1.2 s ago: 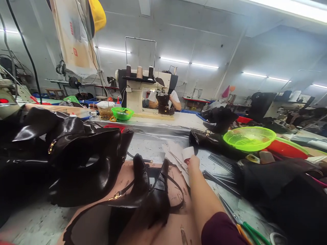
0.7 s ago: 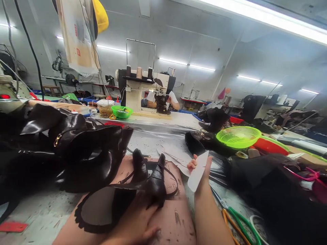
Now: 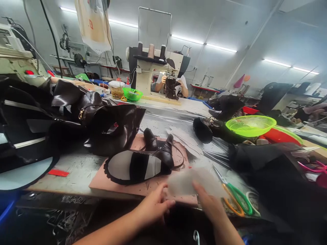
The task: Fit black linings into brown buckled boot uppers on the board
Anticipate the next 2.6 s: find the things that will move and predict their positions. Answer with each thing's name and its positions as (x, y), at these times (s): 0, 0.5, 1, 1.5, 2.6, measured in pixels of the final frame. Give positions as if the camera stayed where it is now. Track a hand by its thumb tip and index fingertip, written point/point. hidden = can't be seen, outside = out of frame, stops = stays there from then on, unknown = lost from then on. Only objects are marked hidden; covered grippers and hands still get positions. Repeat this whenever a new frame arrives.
white heel stiffener sheet: (192, 184) (184, 197) (178, 190) (183, 189) (159, 166)
left hand: (174, 198)/(171, 187) (169, 212)/(179, 191) (169, 196)/(170, 185) (172, 193)/(174, 180) (166, 199)/(166, 177)

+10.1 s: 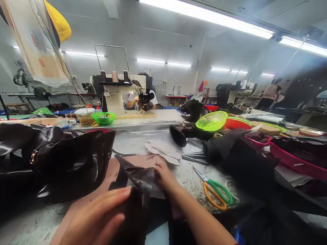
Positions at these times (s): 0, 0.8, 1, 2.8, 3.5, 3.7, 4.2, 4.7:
brown buckled boot upper: (143, 189) (139, 188) (132, 194) (139, 205) (135, 225) (133, 227) (135, 224) (140, 217)
right hand: (154, 176)/(152, 170) (174, 166)/(172, 165) (151, 211)/(149, 213) (146, 198)/(145, 199) unknown

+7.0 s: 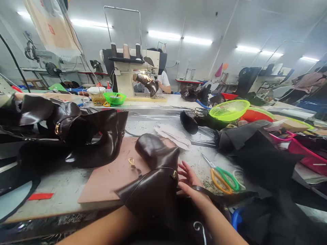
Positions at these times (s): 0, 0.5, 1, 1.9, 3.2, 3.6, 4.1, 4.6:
brown buckled boot upper: hidden (147, 175) (162, 173) (153, 161) (155, 163) (153, 162) (150, 161) (149, 164)
right hand: (182, 178)/(184, 161) (212, 167)/(214, 173) (210, 160)/(211, 163) (162, 178)/(159, 177) (170, 183)/(169, 179) (166, 186)/(157, 177) (158, 193)/(154, 194) (160, 202)/(164, 198)

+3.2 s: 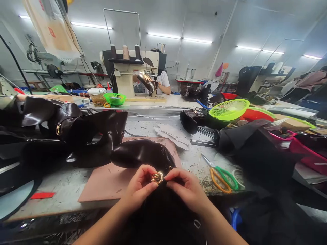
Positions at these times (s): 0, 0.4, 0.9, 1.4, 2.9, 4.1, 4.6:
brown buckled boot upper: (153, 163) (151, 162) (148, 161) (146, 164) (148, 163) (155, 167) (154, 165)
left hand: (156, 181)/(154, 175) (162, 187)/(158, 179) (160, 189)/(165, 182) unknown
right hand: (168, 183)/(166, 180) (164, 187)/(155, 177) (155, 193)/(150, 194) (156, 201)/(161, 198) (169, 200)/(153, 180) (170, 198)/(167, 198) (168, 194)/(166, 189)

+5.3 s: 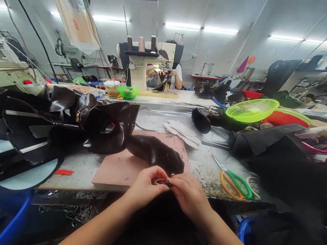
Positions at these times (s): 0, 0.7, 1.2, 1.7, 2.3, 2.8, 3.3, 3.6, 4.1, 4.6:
left hand: (167, 187)/(167, 182) (168, 189)/(168, 186) (169, 189)/(165, 184) (167, 191)/(173, 182) (167, 190)/(172, 188) (172, 181)/(174, 186) (166, 172)/(166, 180) (166, 173)/(167, 179) (166, 170)/(166, 178) (161, 167)/(161, 173)
right hand: (176, 185)/(169, 183) (172, 185)/(172, 186) (172, 180)/(169, 173) (181, 189)/(180, 192) (176, 186)/(170, 189) (173, 184)/(172, 195) (176, 186)/(168, 183) (170, 183)/(167, 189) (170, 182)/(172, 196) (173, 188)/(170, 190)

